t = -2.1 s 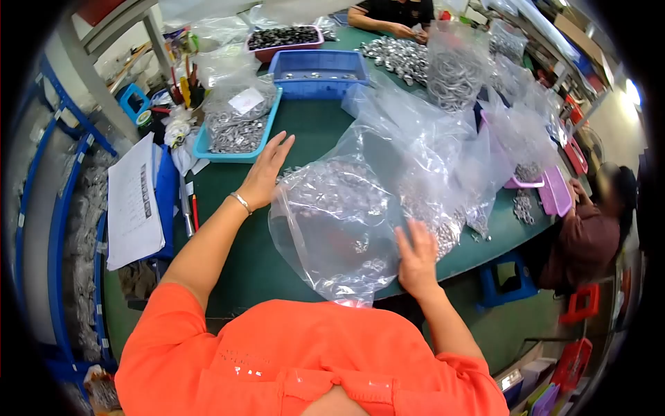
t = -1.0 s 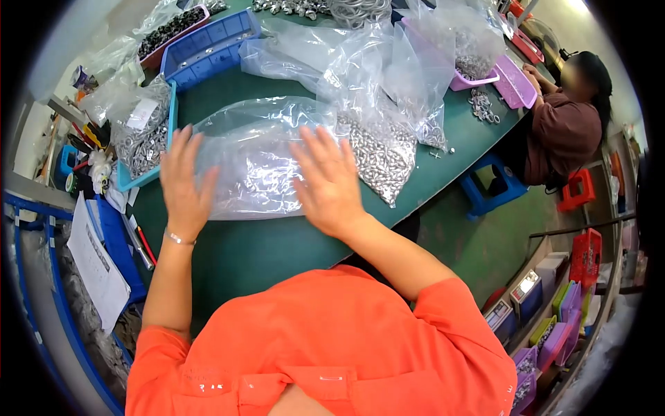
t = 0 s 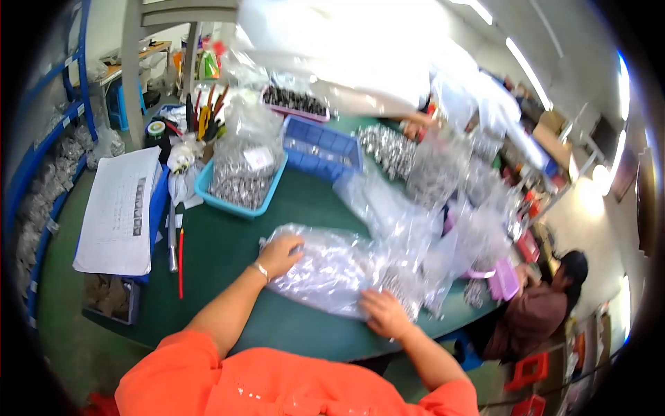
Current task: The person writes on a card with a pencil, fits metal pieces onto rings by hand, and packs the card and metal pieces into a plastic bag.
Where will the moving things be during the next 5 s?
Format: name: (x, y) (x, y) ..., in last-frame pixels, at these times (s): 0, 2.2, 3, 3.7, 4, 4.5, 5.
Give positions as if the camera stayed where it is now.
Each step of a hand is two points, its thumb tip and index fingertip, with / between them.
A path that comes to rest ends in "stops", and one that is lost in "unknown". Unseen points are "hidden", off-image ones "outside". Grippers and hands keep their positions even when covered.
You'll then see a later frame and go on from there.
large crinkled clear plastic bag: (324, 268) hidden (424, 173) (365, 194) (363, 188) (439, 177) (326, 200)
right hand: (373, 322)/(362, 303) (390, 63)/(392, 52) (462, 185)/(461, 186) (402, 207)/(407, 192) (375, 218)/(383, 205) (442, 196)/(449, 191) (345, 235)/(345, 233)

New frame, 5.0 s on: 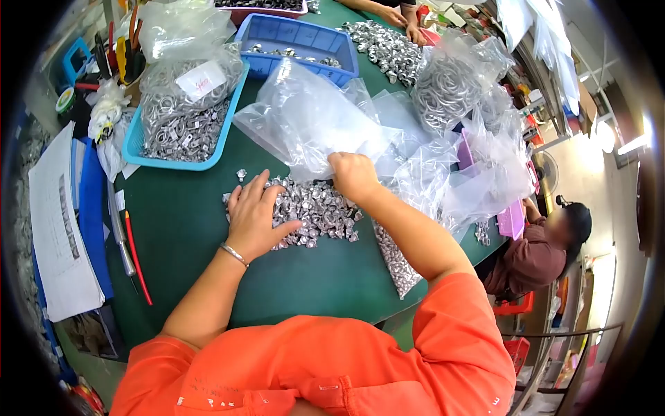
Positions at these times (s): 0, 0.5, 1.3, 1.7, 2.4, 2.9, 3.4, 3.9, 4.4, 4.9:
large crinkled clear plastic bag: (310, 120) (466, 58) (437, 91) (408, 105) (350, 126) stops
creased clear plastic bag: (362, 102) (362, 102) (392, 58) (374, 52) (371, 75) stops
long clear plastic bag: (400, 120) (400, 120) (400, 120) (414, 127) (426, 134) (473, 129) (501, 161) (412, 309) (396, 300) (343, 346)
right hand: (341, 168)/(340, 165) (440, 101)/(442, 102) (459, 87)/(459, 84) (357, 92)/(370, 78) (402, 153)/(406, 149) (493, 141)/(492, 141) (522, 181)/(511, 176) (384, 267)/(400, 227) (435, 253)/(431, 247) (421, 226)/(417, 211)

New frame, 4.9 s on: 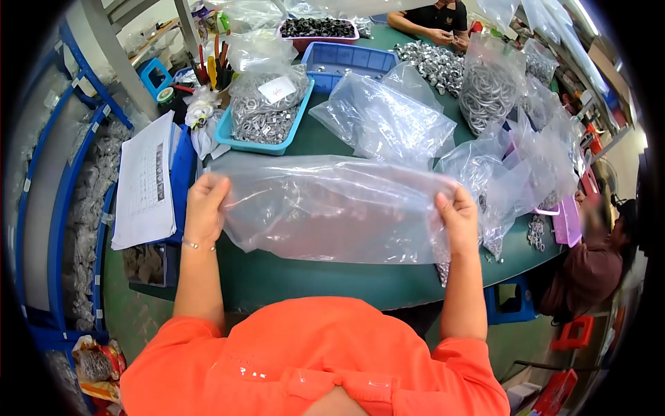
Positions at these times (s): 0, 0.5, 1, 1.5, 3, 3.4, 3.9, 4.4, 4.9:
large crinkled clear plastic bag: (384, 123) (384, 123) (384, 123) (384, 123) (393, 132) (406, 130) (418, 123) (435, 132) (422, 130)
creased clear plastic bag: (410, 85) (410, 85) (410, 85) (410, 85) (410, 85) (407, 111) (424, 109) (437, 121) hidden
long clear plastic bag: (332, 208) (358, 196) (367, 176) (367, 210) (400, 128) (412, 125) (424, 126) (427, 137) (421, 135)
left hand: (226, 182)/(225, 187) (272, 182)/(287, 154) (265, 171)/(276, 158) (332, 191)/(340, 142) (355, 107)/(342, 105) (361, 91)/(362, 91) (395, 129)/(398, 131) (389, 141)/(375, 129) (362, 40)/outside
right hand: (445, 189)/(442, 179) (452, 193)/(446, 181) (461, 174)/(457, 164) (449, 181)/(433, 169) (437, 132)/(440, 134) (462, 120)/(461, 123) (459, 127)/(476, 112) (410, 137)/(418, 124) outside

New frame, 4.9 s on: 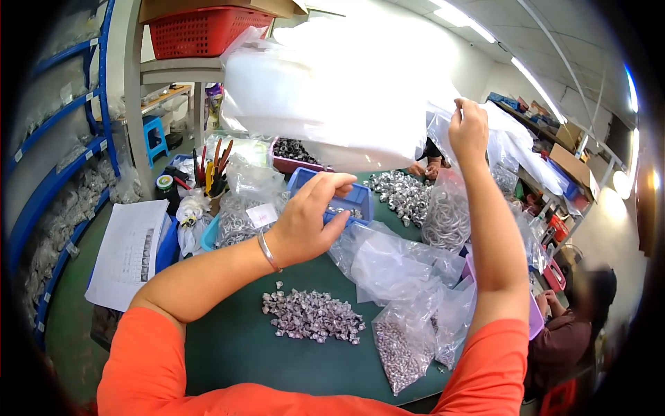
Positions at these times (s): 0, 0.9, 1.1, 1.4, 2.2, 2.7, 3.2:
smooth clear plastic bag: (447, 120) (467, 90) (545, 106) (430, 383) outside outside outside
left hand: (343, 214)/(349, 178) (305, 299)/(314, 291) (313, 313)/(318, 300) (336, 339)/(395, 339) outside outside/(250, 410) outside
right hand: (460, 110)/(458, 101) (509, 73)/(509, 73) (552, 84)/(541, 90) (507, 318)/(481, 316) outside outside outside

